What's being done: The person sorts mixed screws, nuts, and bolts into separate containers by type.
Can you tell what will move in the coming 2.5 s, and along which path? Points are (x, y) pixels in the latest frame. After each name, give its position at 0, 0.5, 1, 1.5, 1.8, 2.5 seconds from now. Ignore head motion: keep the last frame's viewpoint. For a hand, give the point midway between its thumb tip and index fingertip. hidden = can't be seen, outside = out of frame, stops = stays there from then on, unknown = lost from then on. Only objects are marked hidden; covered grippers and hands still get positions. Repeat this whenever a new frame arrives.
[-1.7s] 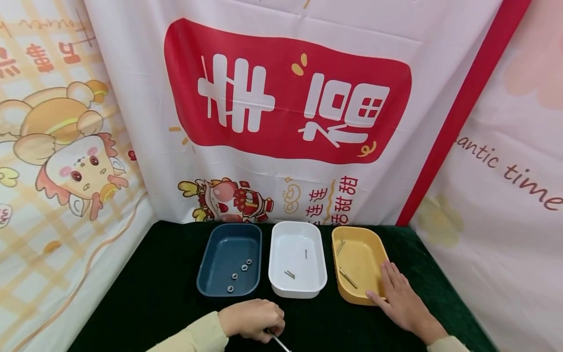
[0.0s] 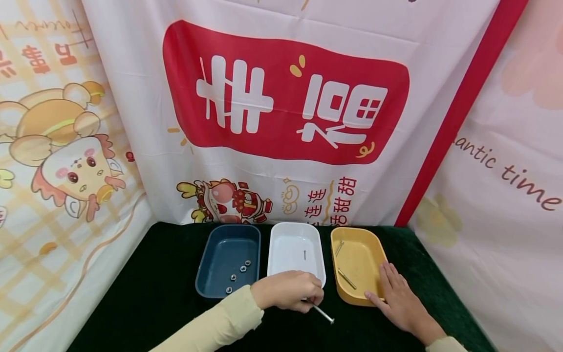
long silver bolt: (322, 313) (339, 298) (350, 285) (354, 274) (360, 274) (360, 265)
left hand: (309, 307) (325, 293) (335, 281) (338, 273) (345, 272) (338, 252)

